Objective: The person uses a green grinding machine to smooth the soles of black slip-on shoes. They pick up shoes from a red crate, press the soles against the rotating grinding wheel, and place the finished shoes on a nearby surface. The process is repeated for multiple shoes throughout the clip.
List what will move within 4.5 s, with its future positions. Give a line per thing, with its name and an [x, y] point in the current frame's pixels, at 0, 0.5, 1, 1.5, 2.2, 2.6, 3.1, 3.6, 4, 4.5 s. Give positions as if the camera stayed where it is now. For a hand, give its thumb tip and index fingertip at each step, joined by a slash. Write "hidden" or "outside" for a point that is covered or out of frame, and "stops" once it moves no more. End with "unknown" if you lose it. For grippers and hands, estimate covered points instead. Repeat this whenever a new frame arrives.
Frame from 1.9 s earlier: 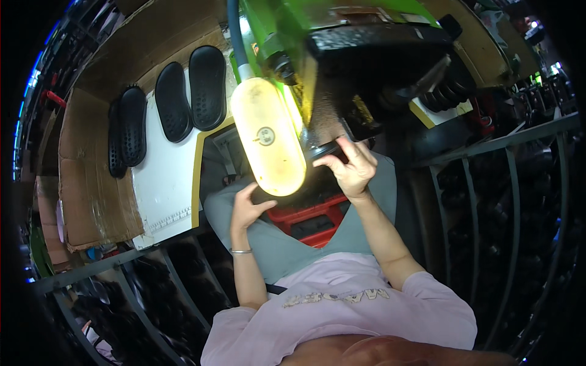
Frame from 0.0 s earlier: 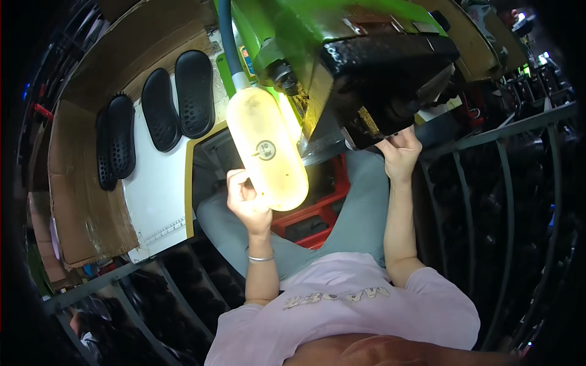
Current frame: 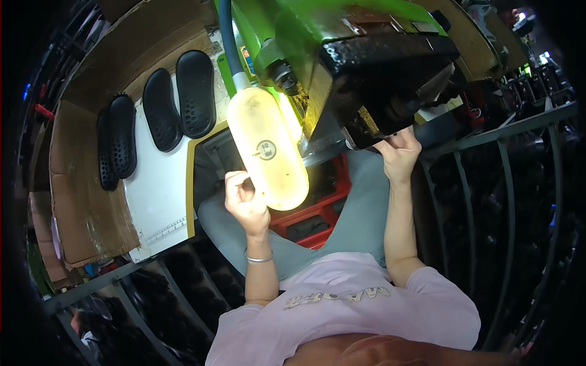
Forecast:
black rubber shoe sole: [325, 154] [301, 164] [305, 156] [310, 167] [321, 157] [314, 159] [318, 158] [315, 157] [316, 159] [438, 180]
left hand: [264, 179]/[251, 176] [252, 189]/[242, 178] [315, 165]/[294, 156] [277, 200]/[255, 165] [296, 181]/[280, 171] [264, 190]/[254, 187] [276, 184]/[256, 182] [263, 190]/[258, 182] [260, 190]/[243, 187] [270, 190]/[261, 181]
right hand: [370, 139]/[384, 112] [310, 169]/[328, 141] [319, 154]/[320, 134] [354, 162]/[365, 142] [371, 146]/[377, 127] [347, 153]/[354, 133] [319, 173]/[341, 142] [333, 157]/[345, 127] [313, 170]/[329, 140] [462, 212]/[477, 208]

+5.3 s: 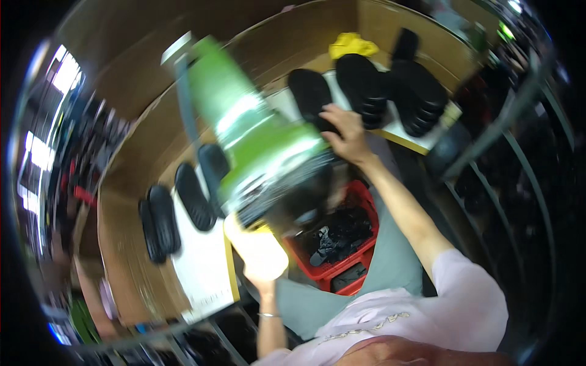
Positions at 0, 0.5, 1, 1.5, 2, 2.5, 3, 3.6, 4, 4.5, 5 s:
black rubber shoe sole: [311, 94] hidden hidden hidden hidden hidden hidden hidden hidden hidden [323, 98]
black rubber shoe sole: [165, 220] [164, 208] [204, 281] [332, 244] [319, 228] [282, 245] [316, 222] [352, 197] [323, 225] [319, 223] [323, 213]
left hand: [263, 253]/[261, 253] [185, 226]/[172, 225] [249, 301]/[236, 304] [321, 276]/[295, 265] [305, 255]/[273, 247] [276, 258]/[260, 255] [321, 223]/[310, 221] [322, 228]/[305, 225] [276, 261]/[263, 264] [297, 243]/[285, 230] [331, 223]/[312, 219]
right hand: [329, 132]/[328, 117] [365, 180]/[365, 168] [336, 231]/[333, 225] [369, 209]/[372, 178] [356, 194]/[369, 158] [328, 213]/[339, 193] [327, 209]/[325, 192] [388, 178]/[404, 154] [362, 201]/[369, 167] [325, 222]/[331, 202] [347, 202]/[346, 193]

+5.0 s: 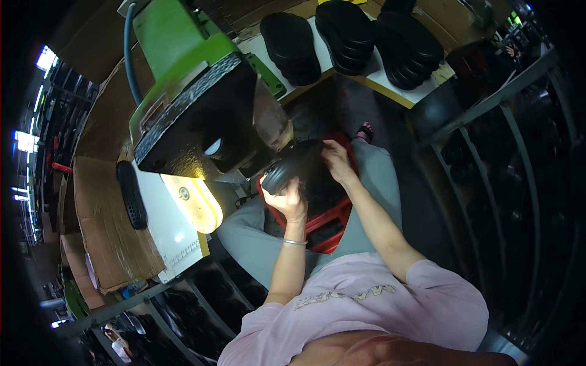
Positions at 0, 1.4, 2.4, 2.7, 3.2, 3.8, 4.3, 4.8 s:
black rubber shoe sole: [293, 165] hidden [284, 44] [284, 44] hidden hidden hidden hidden
black rubber shoe sole: hidden [175, 169] [231, 248] [322, 189] [280, 38] [284, 38] hidden hidden
black rubber shoe sole: [131, 194] [131, 194] [131, 194] [131, 194] [143, 205] [199, 258] [296, 171] [270, 182]
left hand: [297, 175]/[277, 171] [184, 217]/[171, 221] [253, 278]/[252, 270] [265, 250]/[269, 243] [152, 203]/[144, 209] [223, 286]/[211, 287] [276, 208]/[260, 201] [245, 222]/[225, 215]
right hand: [319, 154]/[319, 144] [285, 199]/[285, 185] [276, 233]/[269, 224] [336, 216]/[339, 188] [289, 38]/[295, 36] [320, 80]/[319, 71] [342, 142]/[355, 104] [315, 149]/[320, 115]

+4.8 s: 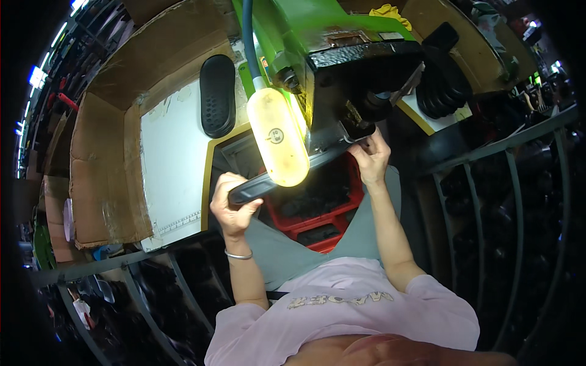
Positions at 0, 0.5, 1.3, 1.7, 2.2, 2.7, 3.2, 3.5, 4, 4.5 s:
black rubber shoe sole: [311, 163] [320, 157] [367, 140] [329, 153] [302, 169] [317, 159] [348, 151] [313, 164] [359, 233] [417, 44]
left hand: [267, 199]/[247, 187] [300, 176]/[290, 159] [320, 161]/[306, 155] [273, 178]/[257, 177] [245, 197]/[235, 197] [318, 164]/[303, 157] [321, 171]/[302, 160] [270, 192]/[249, 177] [331, 262]/[331, 259] [316, 82]/[314, 74]
right hand: [347, 147]/[360, 118] [315, 164]/[334, 141] [394, 135]/[409, 126] [368, 146]/[394, 118] [309, 174]/[339, 147] [315, 162]/[323, 135] [388, 139]/[406, 132] [344, 158]/[368, 136] [351, 230]/[349, 205] [422, 44]/[417, 37]

